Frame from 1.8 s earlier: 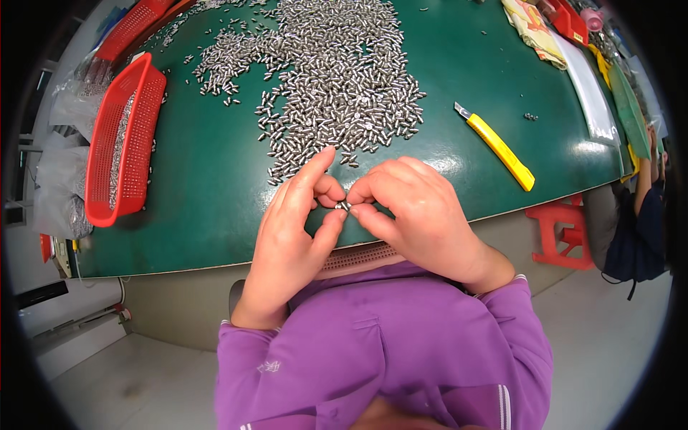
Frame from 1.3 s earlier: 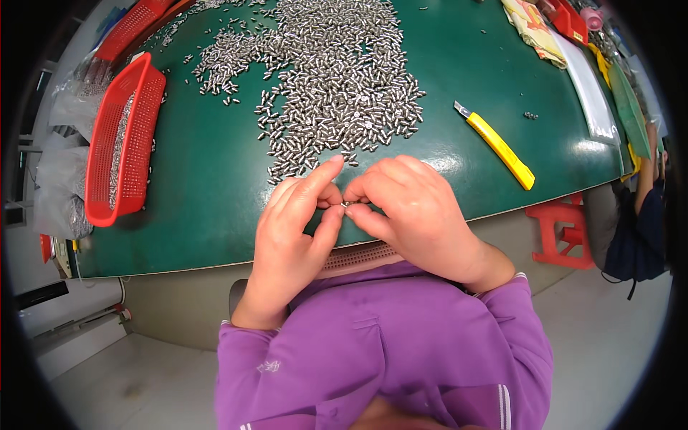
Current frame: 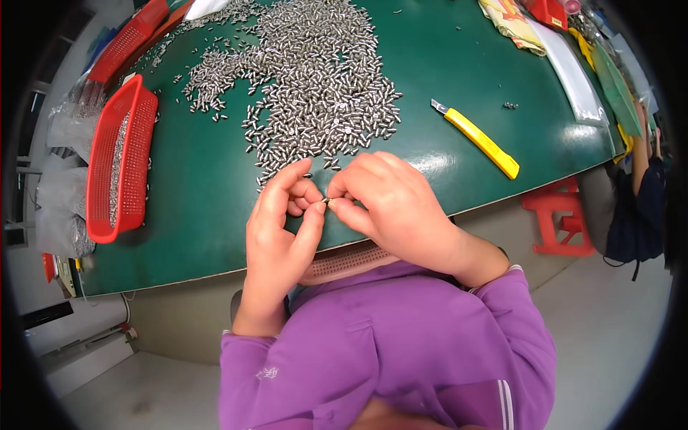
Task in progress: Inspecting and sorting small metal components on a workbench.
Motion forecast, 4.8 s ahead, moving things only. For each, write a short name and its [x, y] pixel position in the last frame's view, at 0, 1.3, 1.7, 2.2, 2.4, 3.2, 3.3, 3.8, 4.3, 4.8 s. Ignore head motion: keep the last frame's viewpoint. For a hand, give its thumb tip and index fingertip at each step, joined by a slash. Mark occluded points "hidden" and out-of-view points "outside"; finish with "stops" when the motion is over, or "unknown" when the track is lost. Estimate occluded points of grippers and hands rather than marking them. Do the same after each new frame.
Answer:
bunch of small metal pins: hidden [332, 164] [334, 190] [338, 196] [337, 195] [337, 199] [336, 199] [334, 198] [335, 203] [333, 204]
left hand: [318, 206]/[311, 162] [327, 192]/[311, 132] [329, 200]/[319, 139] [329, 202]/[328, 148] [327, 203]/[328, 148] [326, 206]/[327, 153] [326, 205]/[326, 153] [329, 213]/[322, 151] [327, 213]/[327, 154] [326, 215]/[329, 154]
right hand: [340, 202]/[345, 195] [356, 175]/[350, 149] [356, 193]/[352, 182] [351, 199]/[349, 187] [350, 199]/[348, 187] [347, 209]/[351, 193] [346, 208]/[347, 191] [348, 205]/[354, 189] [353, 209]/[359, 193] [351, 208]/[349, 192]

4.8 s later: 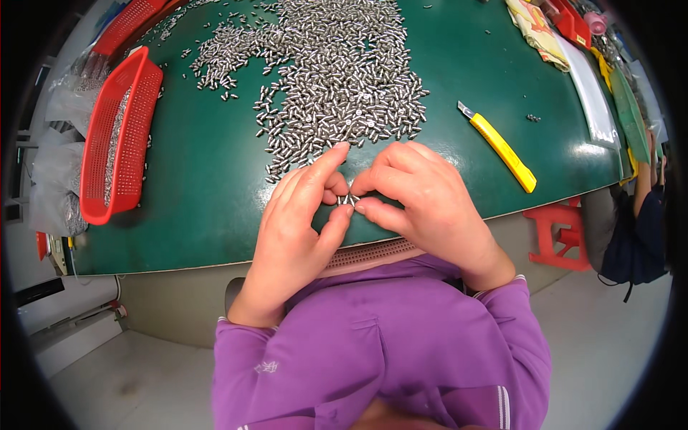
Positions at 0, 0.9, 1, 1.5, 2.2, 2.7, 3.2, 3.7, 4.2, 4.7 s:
bunch of small metal pins: hidden hidden hidden hidden hidden [348, 178] [345, 186] [350, 188] [347, 195] [348, 193]
left hand: [337, 210]/[349, 147] [338, 206]/[342, 144] [338, 207]/[343, 145] [339, 209]/[350, 151] [347, 265]/[367, 194] [338, 184]/[336, 121] [334, 191]/[329, 128] [336, 197]/[323, 136] [337, 199]/[328, 139] [331, 201]/[323, 133]
right hand: [365, 206]/[366, 189] [364, 205]/[373, 191] [365, 207]/[373, 193] [363, 207]/[374, 192] [381, 247]/[380, 227] [366, 183]/[366, 170] [363, 195]/[362, 183] [365, 195]/[364, 180] [361, 200]/[365, 190] [364, 204]/[365, 188]

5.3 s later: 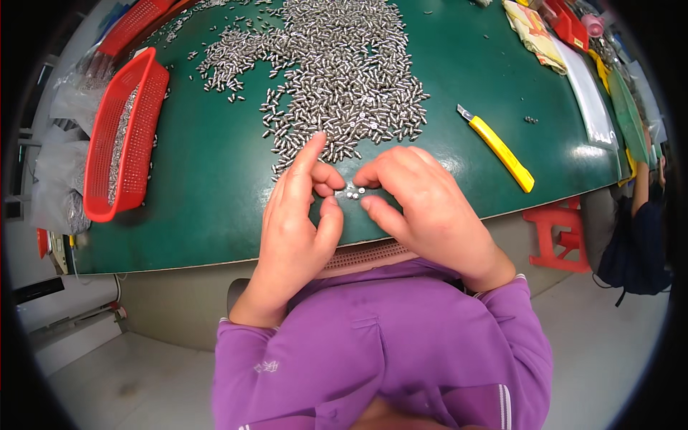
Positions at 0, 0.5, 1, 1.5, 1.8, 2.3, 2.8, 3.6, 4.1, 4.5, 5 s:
bunch of small metal pins: [353, 192] [369, 256] hidden hidden hidden hidden hidden hidden hidden hidden hidden
bunch of small metal pins: hidden hidden [352, 183] [345, 189] [356, 191] [348, 191] [345, 191] [339, 192] stops
left hand: [327, 200]/[322, 133] [322, 193]/[309, 121] [337, 197]/[332, 129] [333, 194]/[324, 131] [326, 202]/[325, 133] [326, 198]/[317, 127] [337, 197]/[324, 130] [332, 202]/[312, 132] [335, 199]/[319, 135] [333, 202]/[323, 141] [329, 200]/[324, 142]
right hand: [369, 202]/[367, 183] [376, 253]/[376, 240] [369, 187]/[367, 170] [365, 193]/[363, 183] [375, 193]/[368, 184] [372, 201]/[366, 184] [363, 192]/[358, 177] [360, 199]/[352, 182] [355, 196]/[354, 184] [356, 200]/[357, 188] [357, 199]/[359, 189]

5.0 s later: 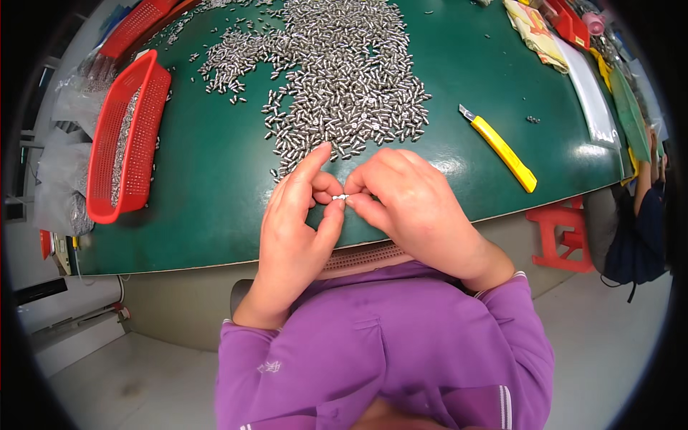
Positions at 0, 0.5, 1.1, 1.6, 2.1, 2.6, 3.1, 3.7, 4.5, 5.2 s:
bunch of small metal pins: [340, 197] [342, 196] [342, 196] [342, 197] [343, 197] [344, 198] [375, 255] hidden hidden hidden
right hand: [359, 200]/[361, 190] [362, 201]/[362, 190] [364, 193]/[364, 183] [360, 204]/[363, 186] [359, 204]/[363, 188] [349, 209]/[342, 180] [383, 255]/[371, 238] [371, 183]/[364, 169] [369, 192]/[366, 175] [372, 197]/[371, 181]

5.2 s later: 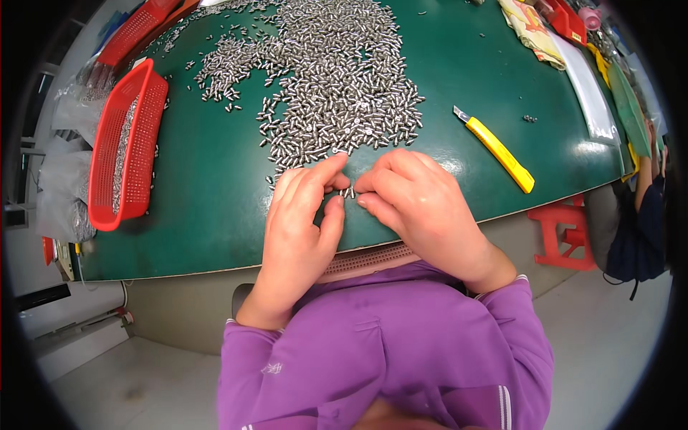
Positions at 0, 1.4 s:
right hand: [369, 201]/[367, 186] [360, 207]/[341, 162]

